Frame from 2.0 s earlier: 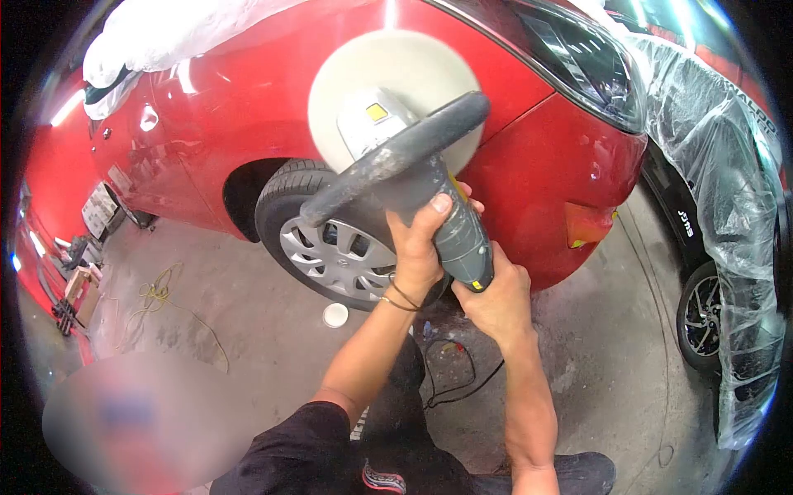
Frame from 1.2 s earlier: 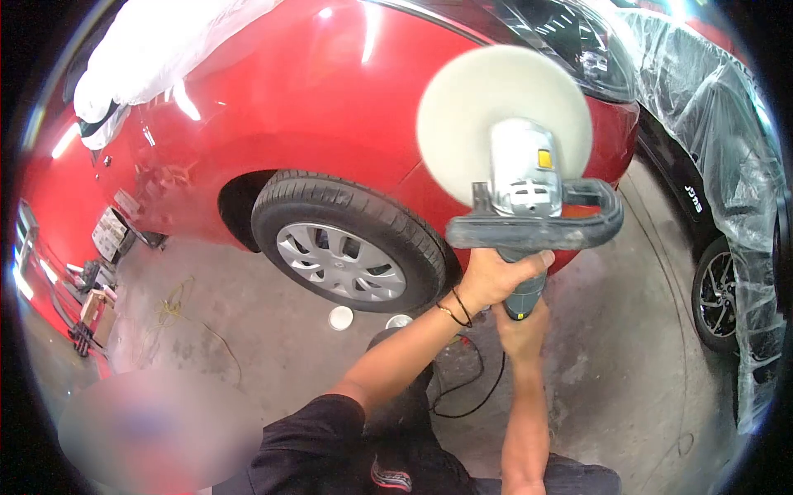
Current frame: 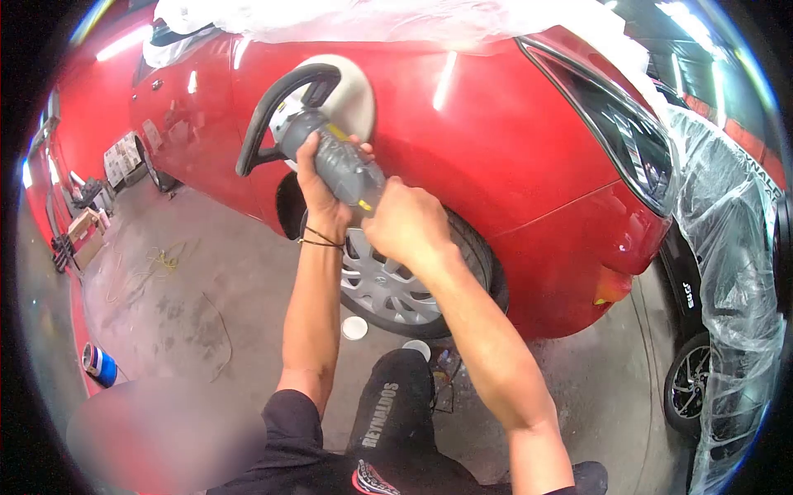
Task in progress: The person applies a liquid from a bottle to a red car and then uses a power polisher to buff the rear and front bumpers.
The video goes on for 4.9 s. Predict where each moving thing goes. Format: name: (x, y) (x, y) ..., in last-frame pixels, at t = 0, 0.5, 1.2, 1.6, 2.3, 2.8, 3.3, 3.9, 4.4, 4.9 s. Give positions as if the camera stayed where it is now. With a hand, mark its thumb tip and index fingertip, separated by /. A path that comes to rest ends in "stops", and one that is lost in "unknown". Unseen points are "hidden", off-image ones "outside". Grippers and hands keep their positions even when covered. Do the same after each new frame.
grey power polisher with round pad: (320, 130) (402, 138) (365, 149) (542, 182) (375, 200) (491, 295) (536, 295) (519, 335) (584, 360) (529, 338)
left hand: (312, 135)/(355, 139) (418, 162)/(432, 164) (377, 177)/(399, 175) (544, 248)/(532, 207) (394, 250)/(409, 231) (451, 328)/(452, 313) (531, 362)/(525, 324) (523, 389)/(520, 378) (588, 399)/(580, 372) (524, 393)/(513, 348)
right hand: (382, 219)/(399, 201) (418, 260)/(444, 244) (393, 265)/(417, 248) (471, 284)/(480, 282) (405, 304)/(423, 285) (450, 354)/(460, 348) (475, 364)/(492, 355) (478, 397)/(485, 388) (533, 414)/(532, 418) (450, 391)/(455, 384)

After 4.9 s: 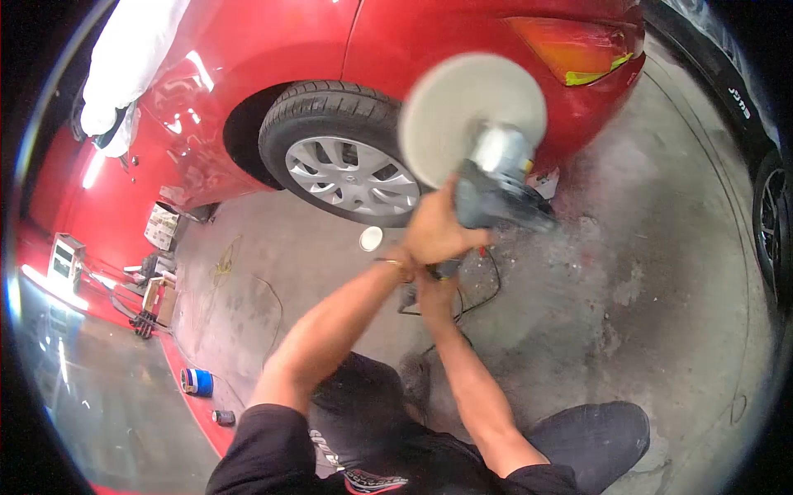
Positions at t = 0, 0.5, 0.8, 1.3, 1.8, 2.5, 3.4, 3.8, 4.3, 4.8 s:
grey power polisher with round pad: (483, 161) (383, 146) (492, 181) (530, 210) (555, 215) (485, 229) (421, 200) (496, 216) (526, 201) (352, 149)
left hand: (486, 237)/(457, 180) (383, 227)/(376, 197) (479, 248)/(475, 200) (528, 268)/(517, 221) (555, 263)/(536, 223) (470, 270)/(461, 230) (391, 255)/(395, 210) (478, 261)/(479, 217) (506, 254)/(509, 208) (367, 222)/(382, 203)
right hand: (415, 263)/(424, 253) (340, 244)/(351, 234) (409, 254)/(414, 252) (453, 278)/(455, 280) (476, 278)/(474, 273) (419, 275)/(402, 263) (321, 261)/(334, 246) (412, 255)/(412, 253) (435, 258)/(437, 255) (351, 241)/(362, 228)

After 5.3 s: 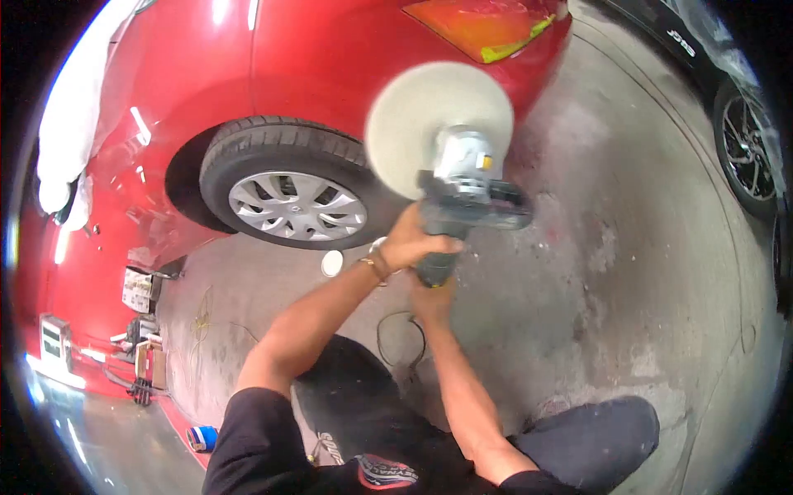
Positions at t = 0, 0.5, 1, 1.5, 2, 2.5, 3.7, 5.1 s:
grey power polisher with round pad: (456, 167) (321, 142) (471, 151) (424, 195) (300, 172) (383, 215) (521, 193) (444, 233)
left hand: (457, 247)/(455, 210) (369, 215)/(376, 175) (496, 225)/(488, 193) (417, 267)/(410, 218) (304, 243)/(297, 210) (362, 275)/(358, 236) (518, 241)/(492, 198) (439, 283)/(413, 239)
right hand: (409, 266)/(423, 257) (371, 257)/(385, 233) (448, 265)/(454, 259) (366, 286)/(373, 278) (276, 273)/(283, 256) (301, 290)/(318, 271) (455, 269)/(451, 272) (388, 299)/(371, 292)

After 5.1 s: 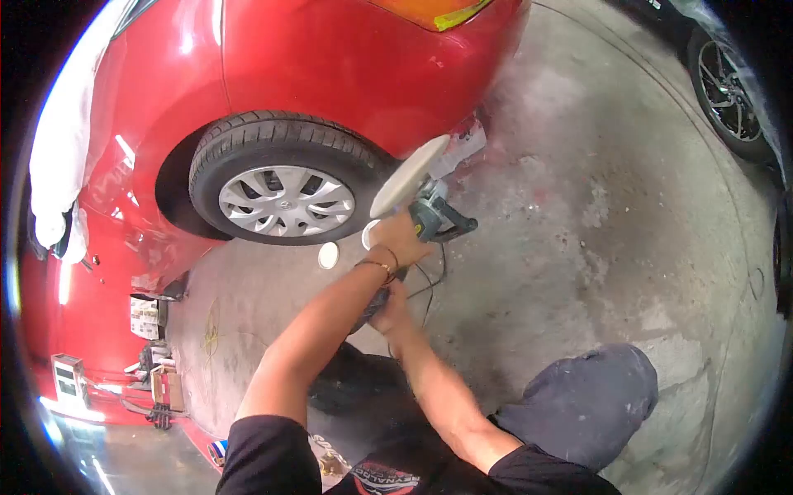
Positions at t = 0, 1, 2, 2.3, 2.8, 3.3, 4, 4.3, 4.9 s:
grey power polisher with round pad: (428, 202) (421, 185) (388, 158) (439, 148) (496, 157) (518, 117) (417, 145) (483, 120) (486, 136)
left hand: (429, 250)/(399, 212) (417, 238)/(404, 186) (446, 204)/(440, 191) (477, 203)/(471, 192) (514, 202)/(482, 177) (558, 159)/(528, 141) (483, 162)/(476, 156) (544, 146)/(532, 141) (512, 185)/(481, 156)
right hand: (381, 274)/(363, 270) (348, 262)/(347, 264) (440, 250)/(444, 233) (434, 246)/(441, 229) (454, 244)/(454, 240) (512, 227)/(515, 226) (517, 233)/(521, 217) (552, 220)/(555, 208) (463, 237)/(470, 220)

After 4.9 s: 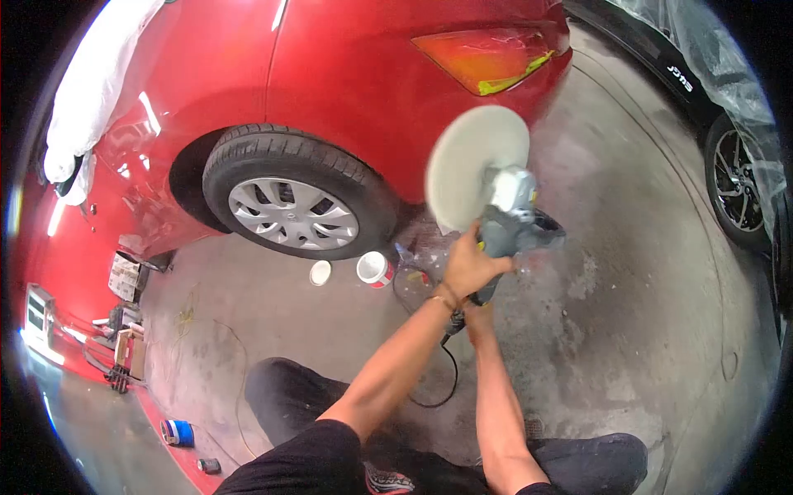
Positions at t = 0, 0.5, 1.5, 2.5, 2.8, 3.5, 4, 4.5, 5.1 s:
grey power polisher with round pad: (498, 204) (385, 140) (255, 62) outside (360, 33) (507, 36) (228, 114) (448, 35) (342, 165)
left hand: (512, 258)/(489, 223) (436, 209)/(440, 181) (256, 70)/(310, 58) (531, 16)/(500, 18) (432, 36)/(449, 40) (555, 80)/(510, 53) (252, 118)/(283, 101) (493, 96)/(464, 72) (390, 172)/(393, 155)
right hand: (456, 292)/(465, 277) (433, 256)/(448, 239) (361, 151)/(395, 123) (518, 155)/(527, 144) (492, 164)/(513, 137) (481, 181)/(488, 166) (342, 168)/(352, 141) (471, 178)/(486, 167) (449, 212)/(453, 185)

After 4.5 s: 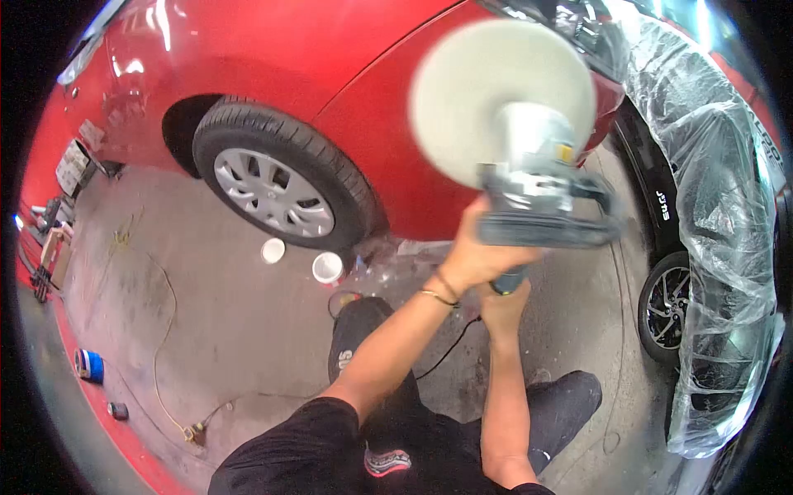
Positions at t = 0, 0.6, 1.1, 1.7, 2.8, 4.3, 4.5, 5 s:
grey power polisher with round pad: (523, 155) (371, 211) (512, 230) (584, 202) (608, 172) (631, 166) (600, 163) (620, 156)
left hand: (533, 249)/(519, 203) (422, 253)/(420, 225) (575, 259)/(562, 239) (618, 242)/(606, 230) (634, 220)/(610, 194) (648, 205)/(632, 180) (632, 221)/(618, 196) (640, 203)/(627, 184)
right hand: (473, 271)/(485, 264) (441, 283)/(451, 260) (567, 286)/(570, 269) (587, 268)/(587, 261) (578, 251)/(583, 235) (609, 237)/(608, 235) (596, 251)/(594, 238) (598, 234)/(597, 228)

